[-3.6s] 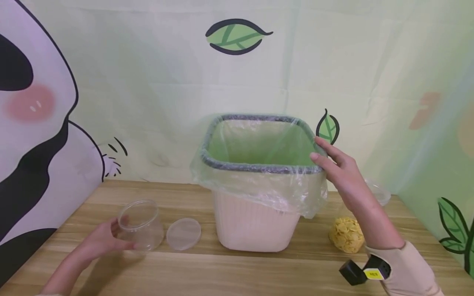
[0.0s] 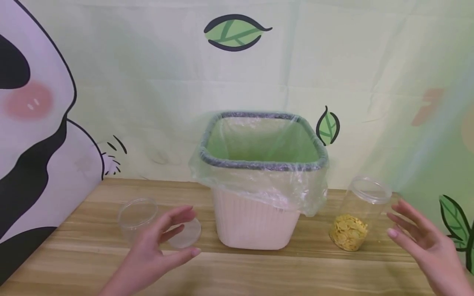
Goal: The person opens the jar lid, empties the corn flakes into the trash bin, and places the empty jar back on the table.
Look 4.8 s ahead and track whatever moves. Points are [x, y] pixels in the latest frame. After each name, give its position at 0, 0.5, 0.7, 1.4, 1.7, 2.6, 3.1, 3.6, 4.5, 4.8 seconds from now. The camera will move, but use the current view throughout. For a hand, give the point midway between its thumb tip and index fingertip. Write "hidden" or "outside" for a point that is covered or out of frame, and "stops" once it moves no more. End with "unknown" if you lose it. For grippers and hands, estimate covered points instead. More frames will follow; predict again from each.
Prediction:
tall clear jar with corn flakes: [359, 215] [359, 215] [359, 215] [359, 215] [359, 215] [359, 215] [359, 215] [358, 213] [360, 221] [364, 225]
left hand: [198, 221] [232, 230] [245, 234] [284, 239] [300, 238] [334, 220] [341, 207] [345, 194] [342, 188] [345, 188]
right hand: [378, 209] [376, 214] [373, 215] [364, 217] [360, 217] [351, 215] [346, 214] [343, 213] [347, 219] [350, 222]

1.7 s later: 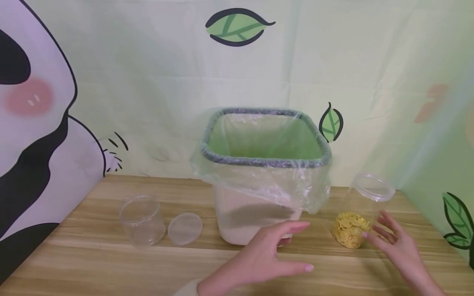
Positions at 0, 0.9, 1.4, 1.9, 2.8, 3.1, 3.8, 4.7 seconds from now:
tall clear jar with corn flakes: [362, 211] [362, 211] [362, 211] [361, 211] [363, 219] [367, 223] [372, 232] [378, 240]
clear round plastic lid: [375, 186] [375, 186] [375, 186] [372, 185] [366, 185] [367, 189] [367, 199] [367, 203]
left hand: [302, 235] [336, 218] [344, 205] [347, 192] [345, 186] [348, 186] [351, 194] [354, 198]
right hand: [362, 214] [353, 212] [349, 212] [345, 211] [350, 216] [352, 220] [359, 229] [366, 235]

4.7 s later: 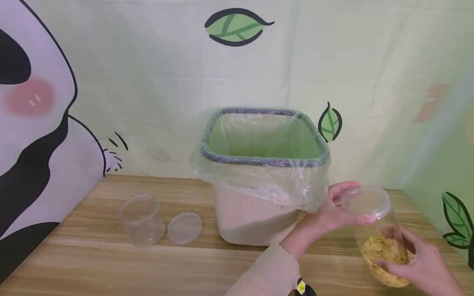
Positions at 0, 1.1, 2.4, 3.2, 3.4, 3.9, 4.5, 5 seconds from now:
tall clear jar with corn flakes: [377, 239] [377, 242] [384, 244] [381, 247] stops
clear round plastic lid: [365, 202] [362, 205] [371, 205] [365, 213] [364, 215] [365, 213] [361, 213] [361, 215]
left hand: [353, 197] [346, 199] [343, 202] [349, 206] [349, 207] [351, 206] [348, 205] [348, 209]
right hand: [365, 235] [371, 236] [377, 239] [377, 245] stops

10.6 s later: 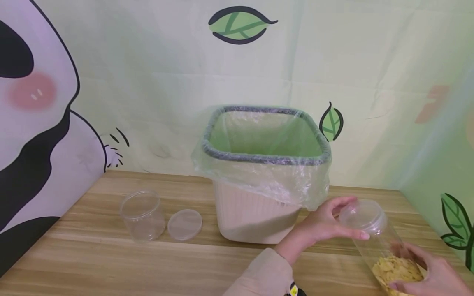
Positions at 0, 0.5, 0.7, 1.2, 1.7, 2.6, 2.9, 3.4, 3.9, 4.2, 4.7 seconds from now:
tall clear jar with corn flakes: [384, 252] [387, 252] [392, 252] [406, 252] [417, 251] [418, 250] [414, 250] [412, 250] [411, 251] [409, 250] [407, 250]
clear round plastic lid: [361, 215] [359, 213] [358, 214] [356, 214] [355, 220] [346, 230] [342, 235] [336, 240] [332, 243] stops
left hand: [349, 210] [347, 209] [346, 209] [345, 210] [343, 213] [336, 224] [332, 227] [326, 230] [323, 233] stops
right hand: [376, 250] [377, 249] [381, 250] [394, 250] [403, 249] [403, 248] [401, 247] [398, 247] stops

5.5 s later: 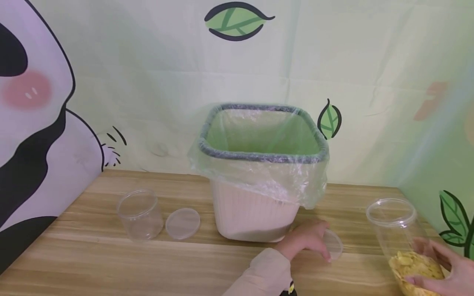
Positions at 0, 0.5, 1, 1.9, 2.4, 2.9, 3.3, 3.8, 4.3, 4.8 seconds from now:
tall clear jar with corn flakes: [404, 247] [402, 245] [404, 243] [406, 238] [406, 232] [401, 222] [398, 214] [390, 207] [391, 199] [389, 189]
left hand: [320, 235] [324, 229] [327, 227] [334, 227] [335, 229] [330, 227] [326, 224] [314, 223] [297, 222] [278, 211]
right hand: [393, 245] [391, 242] [393, 239] [395, 232] [394, 226] [390, 218] [383, 213] [376, 209] [375, 203] [374, 193]

